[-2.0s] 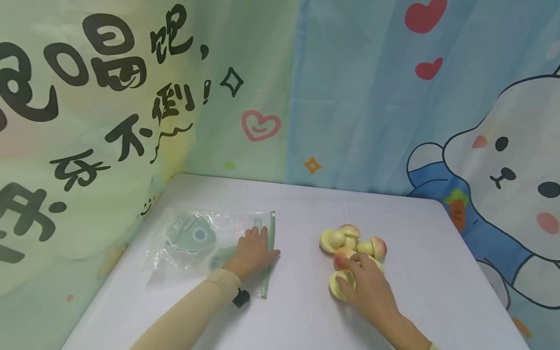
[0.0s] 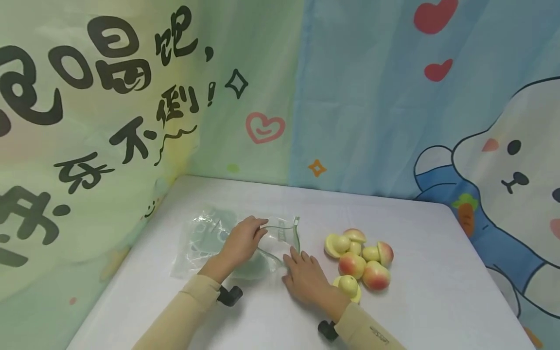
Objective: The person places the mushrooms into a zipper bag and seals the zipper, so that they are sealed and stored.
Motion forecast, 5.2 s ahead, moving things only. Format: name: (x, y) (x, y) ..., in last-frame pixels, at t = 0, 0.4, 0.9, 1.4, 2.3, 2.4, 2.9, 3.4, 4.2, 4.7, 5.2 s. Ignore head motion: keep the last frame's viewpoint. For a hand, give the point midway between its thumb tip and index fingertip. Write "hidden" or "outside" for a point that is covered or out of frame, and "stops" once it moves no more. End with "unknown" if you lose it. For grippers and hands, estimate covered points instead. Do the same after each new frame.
yellow toy mushroom with reddish cap: (347, 289) (347, 289) (347, 289) (341, 293) (318, 251) (313, 246) (285, 238) (277, 237) (277, 233) (271, 236) (266, 239)
left hand: (275, 225) (263, 233) (273, 230) (276, 232) (276, 232) (276, 232) (276, 230) (272, 226) stops
right hand: (291, 263) (291, 261) (291, 265) (342, 269) (326, 246) (322, 242) (295, 234) (286, 234) (285, 235) (286, 235) (324, 224)

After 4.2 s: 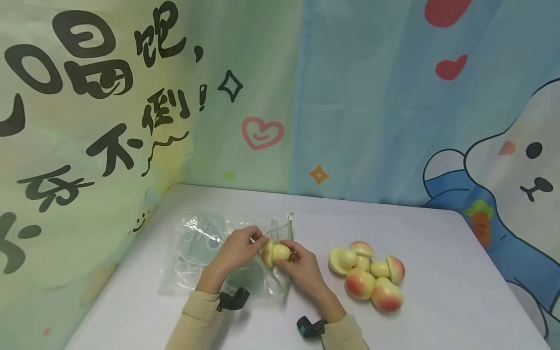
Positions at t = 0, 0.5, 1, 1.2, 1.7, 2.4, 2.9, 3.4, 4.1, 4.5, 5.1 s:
yellow toy mushroom with reddish cap: (276, 253) (271, 257) (246, 273) stops
yellow toy mushroom with reddish cap: (342, 261) (342, 261) (342, 261) (342, 261) (340, 264) (307, 255) (283, 254) (277, 258) (271, 263) (271, 267) (266, 271)
right hand: (285, 249) (286, 249) (328, 237) (346, 240) (348, 254) (318, 246) (298, 247) (291, 251) (281, 257) (295, 250) (356, 233)

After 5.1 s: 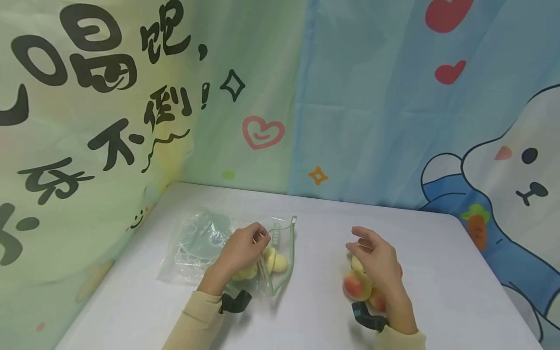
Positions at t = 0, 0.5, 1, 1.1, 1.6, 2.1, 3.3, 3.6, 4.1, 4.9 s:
yellow toy mushroom with reddish cap: (357, 286) (357, 286) (349, 282) (345, 281) (329, 271) (304, 253) (276, 257) stops
right hand: (355, 234) (360, 263) (351, 275) (347, 274) (329, 264) (308, 247) (283, 255) (285, 257) (296, 250) (386, 242)

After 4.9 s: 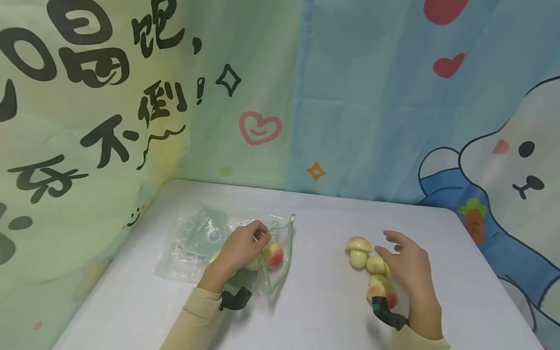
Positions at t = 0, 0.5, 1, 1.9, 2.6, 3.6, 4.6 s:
yellow toy mushroom with reddish cap: (380, 265) (380, 265) (385, 264) (375, 241) (313, 241) (281, 248) (258, 258)
right hand: (384, 238) (395, 248) (388, 254) (381, 234) (320, 236) (290, 246) (299, 242)

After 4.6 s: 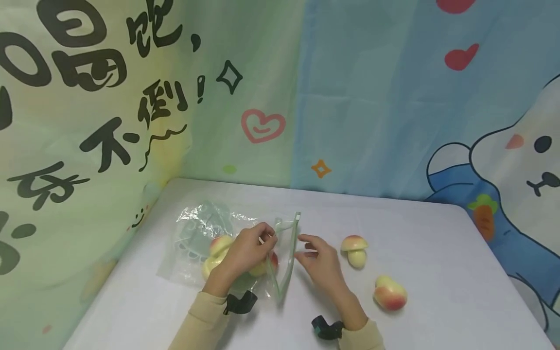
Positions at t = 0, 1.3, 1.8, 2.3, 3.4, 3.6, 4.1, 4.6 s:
yellow toy mushroom with reddish cap: (354, 250) (323, 244) (288, 249) (278, 257) (269, 263) stops
right hand: (304, 243) (328, 239) (295, 245) (283, 253) (330, 238) (353, 242) (387, 269) (378, 281)

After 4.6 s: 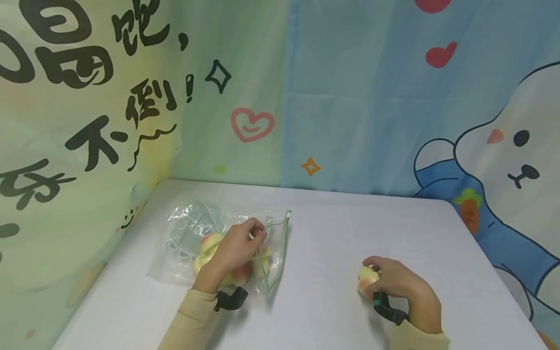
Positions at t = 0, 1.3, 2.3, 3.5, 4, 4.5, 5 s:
yellow toy mushroom with reddish cap: (369, 282) (273, 251) (260, 259) (253, 264) stops
left hand: (273, 231) (272, 229) (273, 230) (276, 230) (291, 207) (283, 200) (284, 197)
right hand: (368, 275) (279, 245) (263, 251) (292, 214) (292, 212) (287, 229) (285, 263)

